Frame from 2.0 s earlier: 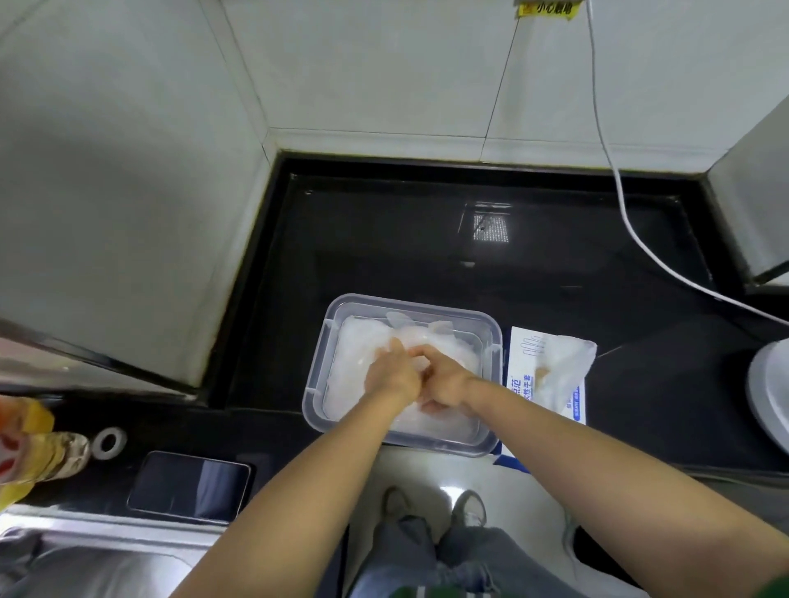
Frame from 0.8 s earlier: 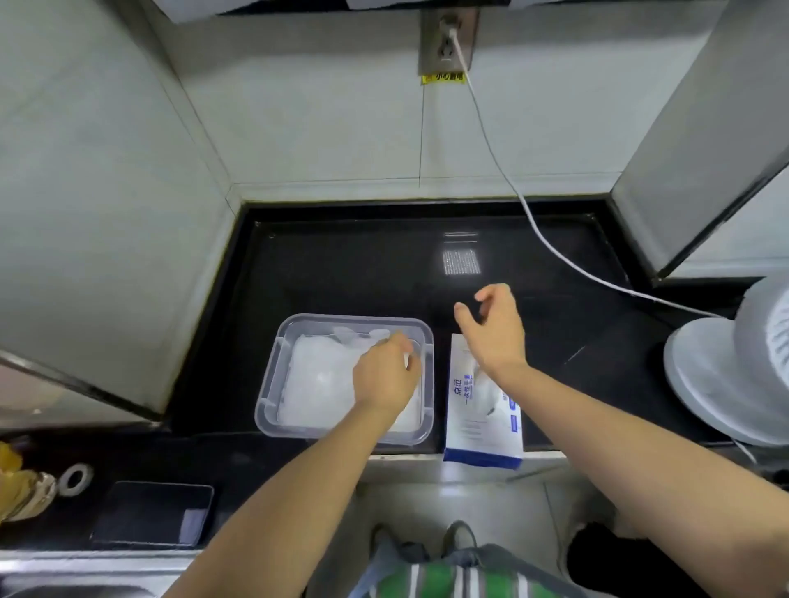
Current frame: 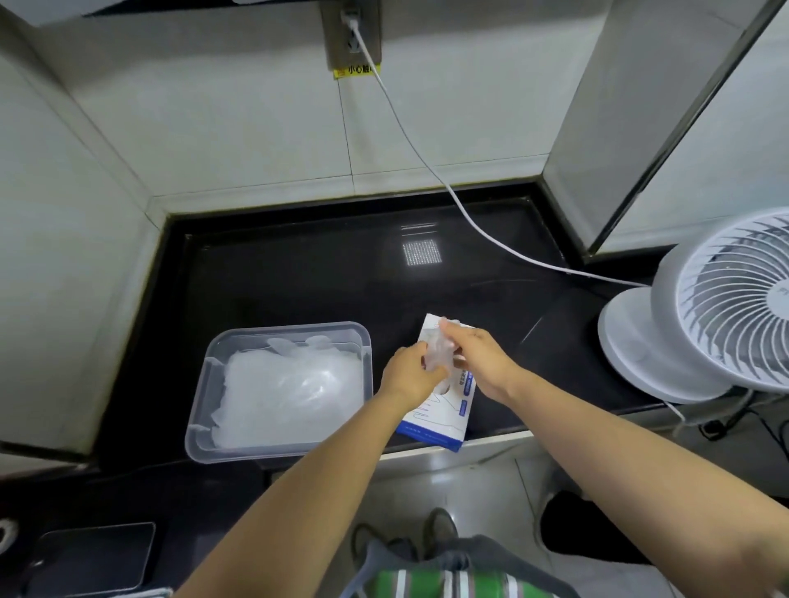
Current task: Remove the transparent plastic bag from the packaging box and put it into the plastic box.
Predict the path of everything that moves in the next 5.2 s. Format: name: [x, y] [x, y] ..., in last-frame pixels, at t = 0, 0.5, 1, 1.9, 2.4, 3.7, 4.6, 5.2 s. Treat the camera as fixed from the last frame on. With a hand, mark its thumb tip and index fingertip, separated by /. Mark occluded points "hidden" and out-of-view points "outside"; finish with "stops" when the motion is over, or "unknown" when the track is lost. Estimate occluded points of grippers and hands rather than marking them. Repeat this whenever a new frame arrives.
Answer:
white and blue cardboard packaging box: [441, 386] [437, 383] [440, 380] [440, 380] [440, 380] [440, 380] [440, 382] [420, 379]
transparent plastic glove: [440, 354] [394, 333] [343, 332] [293, 363] [304, 379] [312, 395] hidden hidden
left hand: [445, 362]/[434, 353] [394, 335]/[392, 317] [321, 333]/[323, 338] [255, 340]/[257, 336] [257, 346]/[255, 342] [303, 420]/[290, 373] [399, 365]/[368, 359] [408, 360]/[396, 340]
right hand: [442, 320]/[427, 343] [441, 331]/[434, 339] [374, 326]/[381, 324] [312, 313]/[313, 329] [331, 305]/[329, 290] [338, 424]/[324, 375] [442, 368]/[451, 383] [430, 384]/[440, 381]

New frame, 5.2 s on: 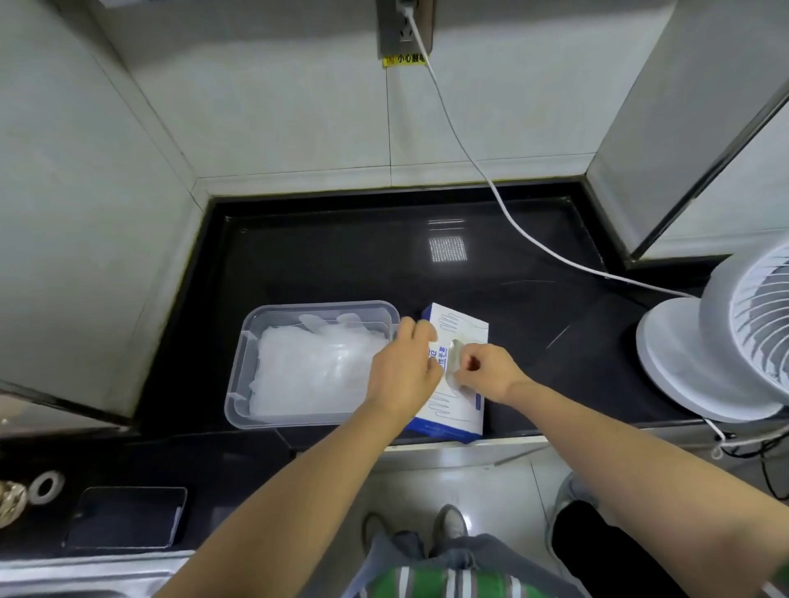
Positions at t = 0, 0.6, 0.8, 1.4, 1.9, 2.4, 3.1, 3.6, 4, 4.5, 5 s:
white and blue cardboard packaging box: [449, 374] [462, 386] [466, 385] [469, 385] [476, 378] stops
transparent plastic glove: [455, 370] [462, 374] [468, 376] [487, 336] [487, 329] [440, 315] [322, 355] [332, 352] [336, 365] [305, 370] [340, 376]
left hand: [440, 353]/[429, 332] [452, 392]/[443, 370] [462, 397]/[447, 371] [464, 401]/[450, 365] [467, 349]/[468, 367] [392, 293]/[404, 297] [299, 319]/[299, 333] [277, 327]/[285, 337] [318, 340]/[318, 351] [349, 325]/[353, 320] [324, 405]/[312, 358]
right hand: [458, 379]/[470, 376] [460, 359]/[480, 387] [465, 363]/[480, 375] [487, 328]/[486, 331] [491, 316]/[483, 311] [447, 309]/[446, 312] [361, 325]/[359, 330] [373, 296]/[378, 294] [339, 357]/[335, 345] [359, 384]/[356, 390] [364, 408]/[350, 350]

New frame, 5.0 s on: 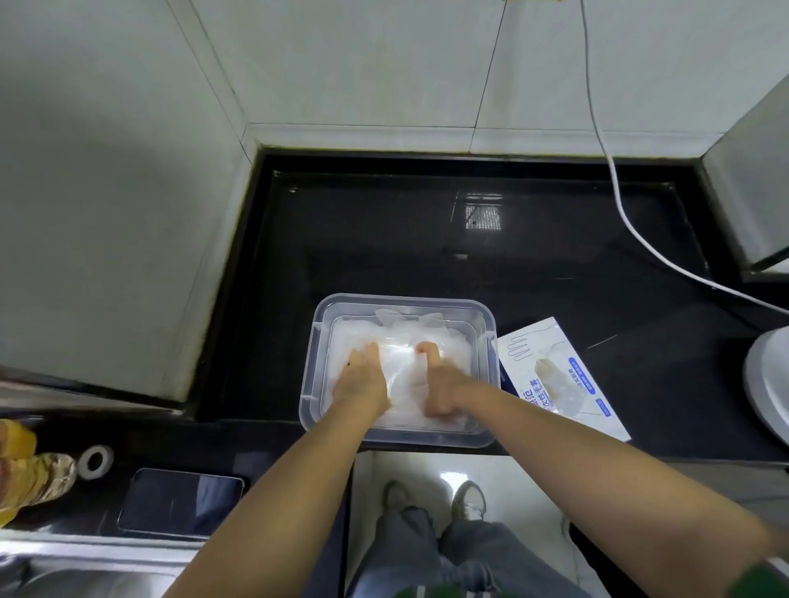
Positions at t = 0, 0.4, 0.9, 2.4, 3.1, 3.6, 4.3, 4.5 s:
white and blue cardboard packaging box: [561, 383] [561, 383] [556, 396] [537, 404] [547, 399] stops
transparent plastic glove: [563, 392] [563, 392] hidden [582, 392] [614, 323] [523, 308] [440, 392] [413, 369]
left hand: [386, 403]/[372, 348] [389, 381]/[381, 354] [518, 349]/[517, 348] [544, 426]/[540, 375] [579, 313]/[573, 318] [521, 295]/[508, 287] [441, 358]/[432, 353] [395, 348]/[391, 345]
right hand: [433, 412]/[416, 344] [421, 399]/[412, 357] [550, 370]/[572, 376] [597, 360]/[607, 377] [621, 329]/[595, 319] [550, 335]/[542, 320] [437, 328]/[459, 343] [467, 285]/[465, 302]

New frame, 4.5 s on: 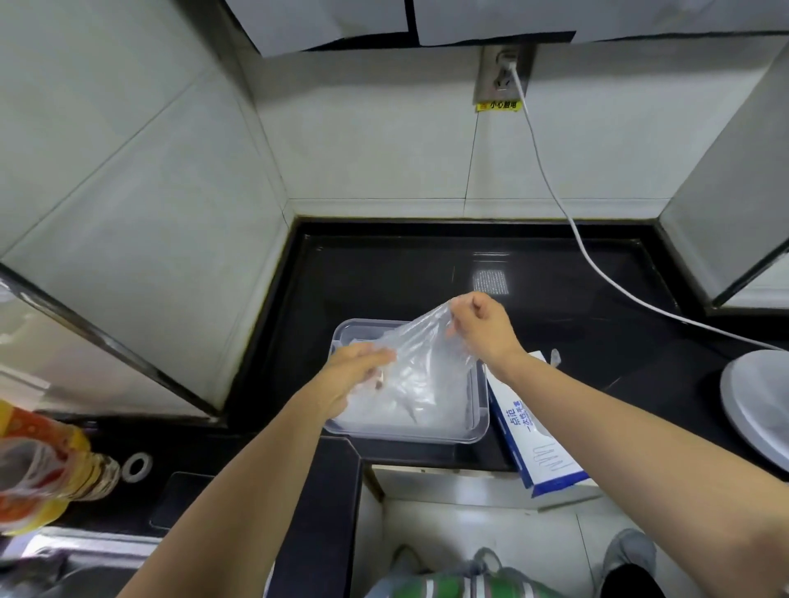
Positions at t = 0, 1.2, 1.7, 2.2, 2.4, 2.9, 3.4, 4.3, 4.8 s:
transparent plastic glove: [413, 372] [408, 381] [412, 390] [410, 390] [410, 386] hidden hidden hidden hidden
transparent plastic glove: [542, 395] [542, 395] [542, 395] [542, 395] [542, 395] [542, 395] [560, 397] [531, 364] [467, 386]
left hand: [397, 353]/[395, 354] [386, 352]/[378, 358] [402, 397]/[398, 362] [400, 418]/[391, 364] [398, 407]/[393, 361] [505, 360]/[501, 356] [532, 420]/[527, 392] [529, 347]/[526, 347] [460, 374]/[446, 370]
right hand: [454, 304]/[453, 318] [428, 390]/[415, 368] [430, 415]/[417, 367] [424, 424]/[423, 366] [419, 387]/[414, 368] [544, 346]/[562, 345] [558, 380]/[560, 393] [562, 362]/[547, 359] [471, 348]/[484, 360]

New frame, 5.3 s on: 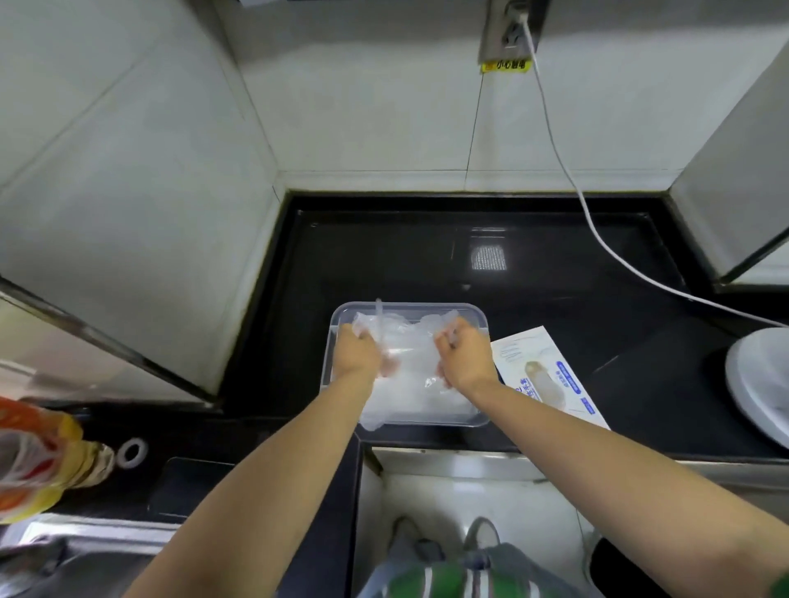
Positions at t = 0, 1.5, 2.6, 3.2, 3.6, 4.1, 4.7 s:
white and blue cardboard packaging box: [547, 387] [547, 387] [544, 398] [540, 406] [535, 406] [536, 408] [541, 404]
transparent plastic glove: [402, 360] [414, 372] hidden hidden hidden hidden hidden
transparent plastic glove: [549, 390] [549, 390] [549, 390] [552, 387] [554, 405] [571, 359] [571, 338]
left hand: [361, 332]/[361, 333] [387, 398]/[390, 346] [464, 338]/[458, 331] [537, 409]/[534, 373] [539, 431]/[528, 381] [550, 421]/[539, 380] [529, 299]/[556, 337]
right hand: [445, 333]/[445, 338] [443, 394]/[437, 362] [531, 357]/[555, 358] [552, 399]/[565, 398] [552, 403]/[554, 405] [579, 362]/[575, 365] [565, 337]/[553, 333]

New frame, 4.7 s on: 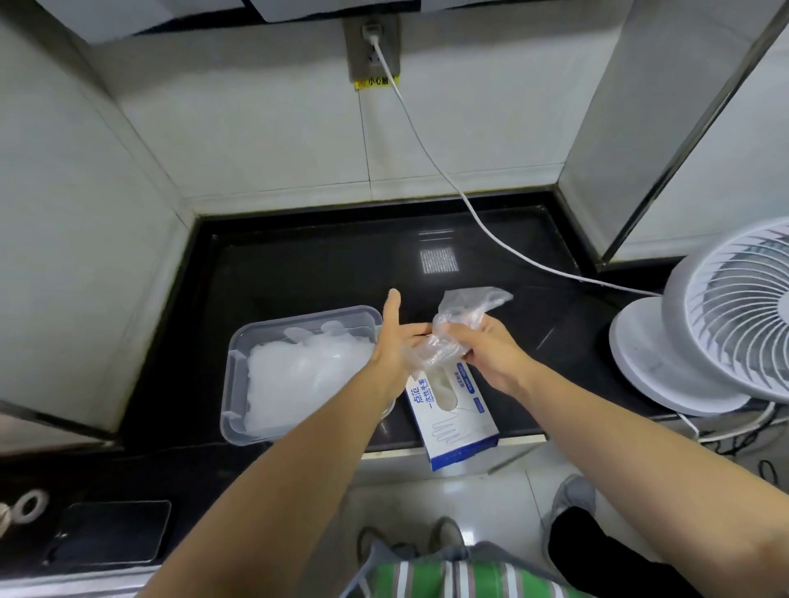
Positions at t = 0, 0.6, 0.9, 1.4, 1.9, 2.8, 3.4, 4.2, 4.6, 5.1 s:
white and blue cardboard packaging box: [449, 402] [449, 402] [449, 402] [449, 402] [449, 402] [449, 402] [445, 397] [441, 387] [445, 395] [447, 403]
transparent plastic glove: [454, 329] [352, 356] [325, 386] [319, 362] [324, 376] [335, 383] hidden hidden hidden hidden
transparent plastic glove: hidden hidden hidden hidden hidden hidden hidden [445, 362] [455, 336] [432, 336]
left hand: [404, 298]/[439, 330] [332, 315]/[338, 318] [324, 352]/[327, 354] [274, 343]/[277, 313] [329, 391]/[321, 359] [304, 412]/[310, 359] [383, 345]/[376, 357] [423, 390]/[431, 366] [426, 394]/[436, 393] [426, 327]/[421, 332]
right hand: [442, 329]/[435, 326] [372, 302]/[374, 312] [335, 341]/[341, 346] [349, 339]/[352, 343] [318, 347]/[310, 343] [343, 405]/[349, 351] [423, 361]/[447, 373] [452, 359]/[454, 360] [479, 317]/[484, 325] [430, 351]/[425, 347]

